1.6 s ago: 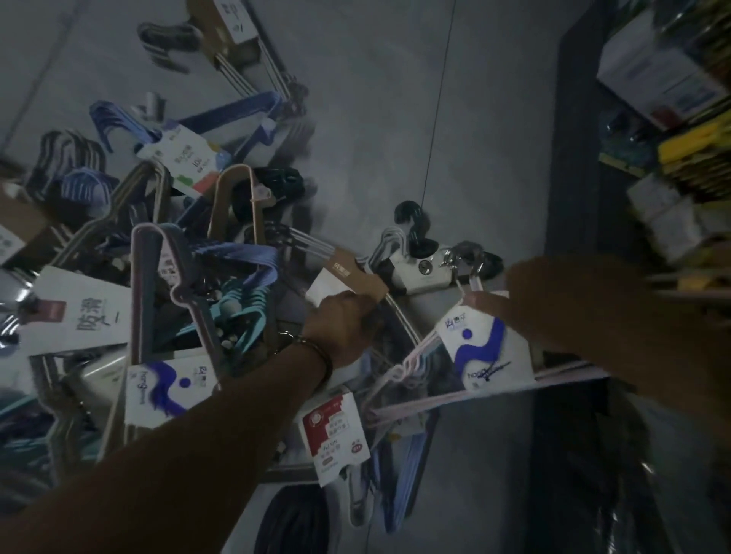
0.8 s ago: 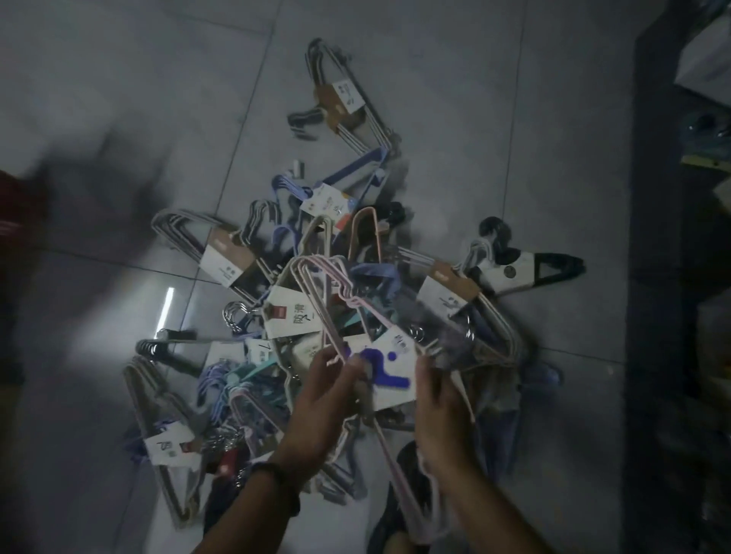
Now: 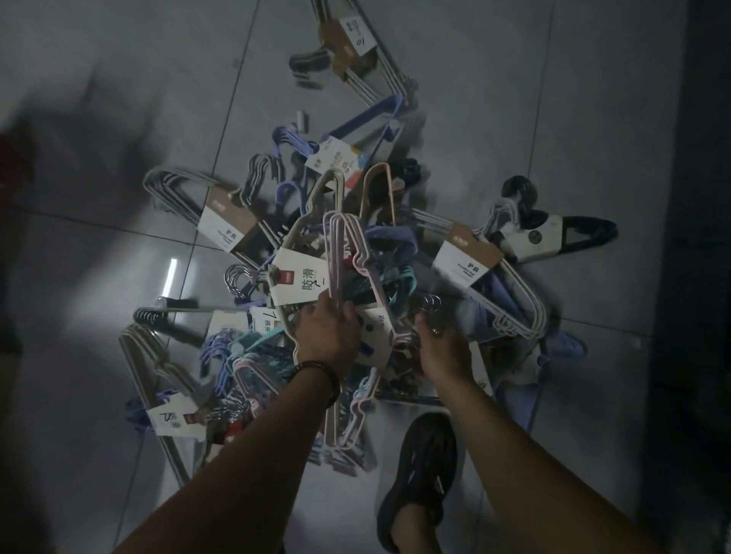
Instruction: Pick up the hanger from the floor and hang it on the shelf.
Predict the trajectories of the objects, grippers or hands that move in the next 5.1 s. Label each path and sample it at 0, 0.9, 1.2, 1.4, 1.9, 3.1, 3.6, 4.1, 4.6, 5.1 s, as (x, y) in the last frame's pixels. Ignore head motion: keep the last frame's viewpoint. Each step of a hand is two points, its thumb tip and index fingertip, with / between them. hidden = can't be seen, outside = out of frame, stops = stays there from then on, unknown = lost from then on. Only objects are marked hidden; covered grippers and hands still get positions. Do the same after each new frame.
pastel hanger pack with blue-logo label: (365, 337) (375, 351) (413, 402) outside hidden hidden hidden hidden hidden hidden
pastel hanger pack with blue-logo label: (348, 340) (349, 348) (375, 371) (383, 466) hidden hidden hidden hidden hidden hidden
left hand: (347, 299)/(338, 302) (366, 300)/(325, 293) (397, 328)/(409, 351) unknown
right hand: (423, 310)/(429, 328) (434, 356)/(426, 361) (545, 419)/(526, 431) unknown

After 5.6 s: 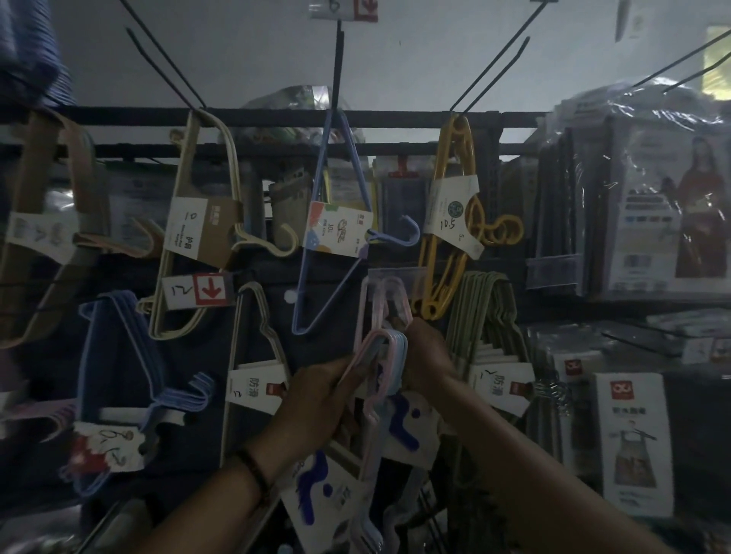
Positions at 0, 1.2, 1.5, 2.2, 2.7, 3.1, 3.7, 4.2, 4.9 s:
pastel hanger pack with blue-logo label: (408, 426) (392, 382) (392, 382) hidden hidden hidden hidden hidden hidden
pastel hanger pack with blue-logo label: (323, 493) (409, 453) (413, 439) (391, 402) (388, 392) stops
left hand: (360, 363)/(369, 388) (379, 380)/(354, 324) (375, 379)/(374, 331) (374, 401)/(379, 367) outside unknown
right hand: (398, 327)/(386, 341) (410, 378)/(407, 349) (412, 376)/(418, 348) (398, 337)/(407, 350) outside unknown

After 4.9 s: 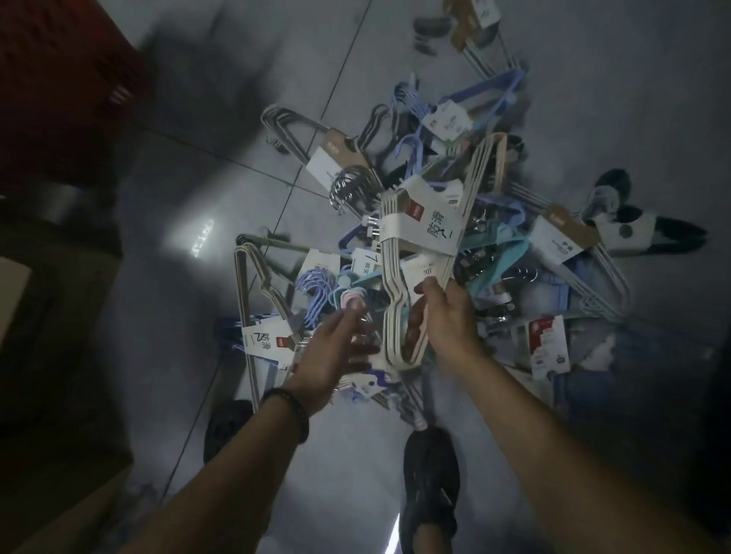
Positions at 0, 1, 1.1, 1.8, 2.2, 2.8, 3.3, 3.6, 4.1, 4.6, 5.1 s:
beige hanger pack with white label: (425, 226) (365, 366) (365, 369) (420, 403) hidden hidden hidden hidden hidden hidden hidden
pastel hanger pack with blue-logo label: (368, 377) (371, 382) (372, 387) (415, 455) hidden hidden hidden hidden hidden hidden hidden
left hand: (357, 300)/(371, 313) (373, 383)/(360, 380) (370, 385)/(357, 380) (410, 460)/(375, 414) unknown
right hand: (429, 279)/(417, 294) (366, 377)/(379, 357) (360, 376)/(374, 359) (435, 449)/(468, 405) unknown

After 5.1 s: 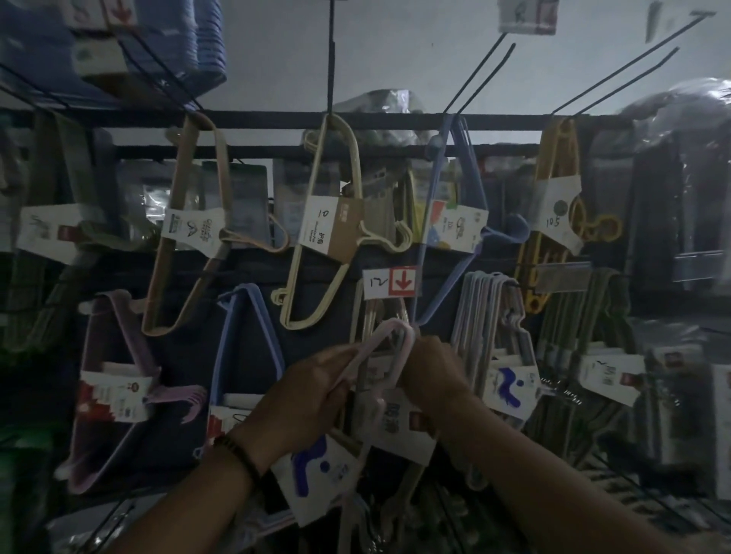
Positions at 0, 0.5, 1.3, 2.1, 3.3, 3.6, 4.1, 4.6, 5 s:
beige hanger pack with white label: (402, 423) (387, 388) (371, 379) stops
pastel hanger pack with blue-logo label: (315, 473) (304, 466) (525, 469) (643, 406) (618, 445) stops
left hand: (355, 372)/(368, 338) (324, 369)/(341, 360) (510, 369)/(515, 354) (574, 416)/(547, 346) outside unknown
right hand: (401, 355)/(406, 351) (385, 347)/(382, 342) (517, 344)/(531, 354) (559, 289)/(560, 309) outside unknown

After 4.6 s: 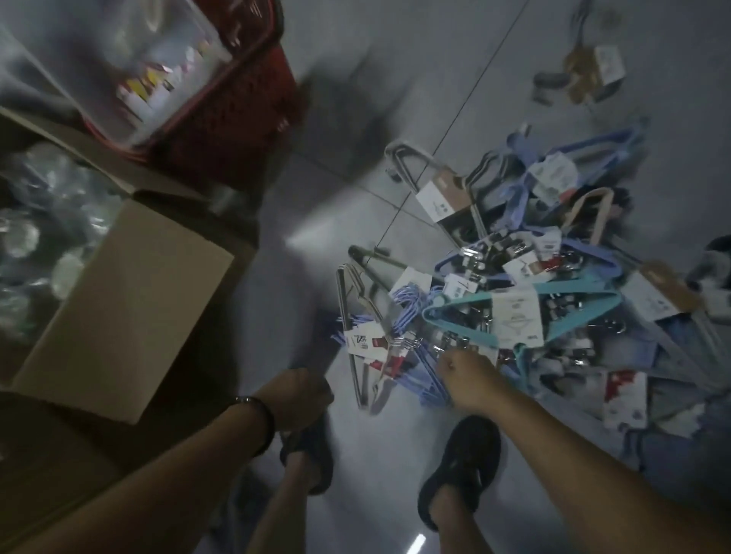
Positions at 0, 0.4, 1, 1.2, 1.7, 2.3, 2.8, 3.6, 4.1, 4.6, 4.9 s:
beige hanger pack with white label: (367, 340) (368, 340) (381, 339) (384, 339) (384, 350) (356, 342) hidden hidden hidden hidden hidden
blue hanger pack with red-white label: (392, 363) (392, 363) (393, 357) (398, 360) (395, 366) (350, 359) (149, 84) hidden hidden hidden hidden
left hand: (325, 394)/(315, 401) (368, 345)/(351, 341) (386, 357)/(381, 357) (388, 347)/(368, 357) (381, 356)/(384, 356) (351, 341)/(355, 338) unknown
right hand: (447, 367)/(449, 382) (406, 337)/(419, 329) (397, 314)/(401, 300) (402, 310)/(409, 291) (408, 334)/(416, 293) (400, 306)/(400, 285) unknown

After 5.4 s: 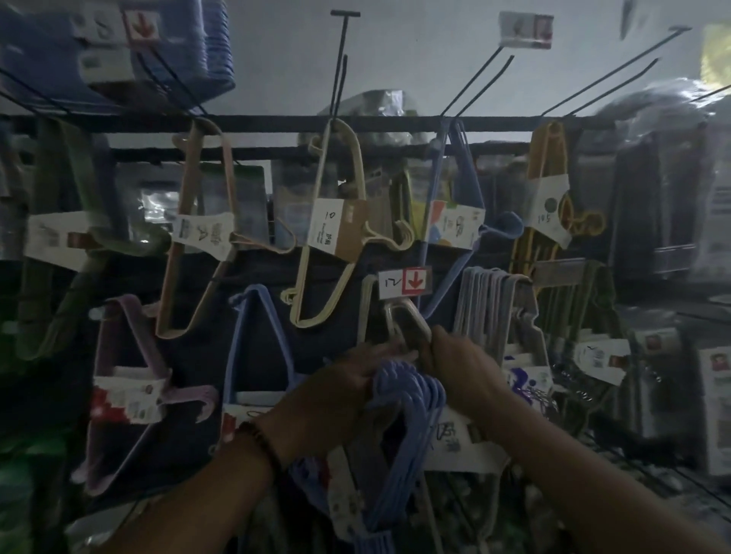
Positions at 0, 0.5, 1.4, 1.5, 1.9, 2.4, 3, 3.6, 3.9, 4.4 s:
beige hanger pack with white label: (459, 441) (445, 410) (400, 384) (396, 382) (387, 373) (387, 373) (387, 373) hidden hidden hidden
blue hanger pack with red-white label: (348, 485) (349, 465) (319, 464) (315, 465) (295, 477) (284, 463) (289, 410) (262, 400) (262, 400) hidden
left hand: (399, 395)/(401, 341) (398, 381)/(402, 331) (347, 355)/(344, 373) (328, 356)/(331, 368) (277, 364)/(271, 379) (228, 356)/(223, 391) (229, 381)/(194, 342) (180, 525)/(170, 521) outside unknown
right hand: (418, 345)/(428, 353) (419, 316)/(423, 328) (399, 340)/(400, 325) (401, 341)/(401, 328) (281, 354)/(295, 344) (258, 347)/(257, 333) (263, 324)/(268, 314) (234, 343)/(252, 345) outside unknown

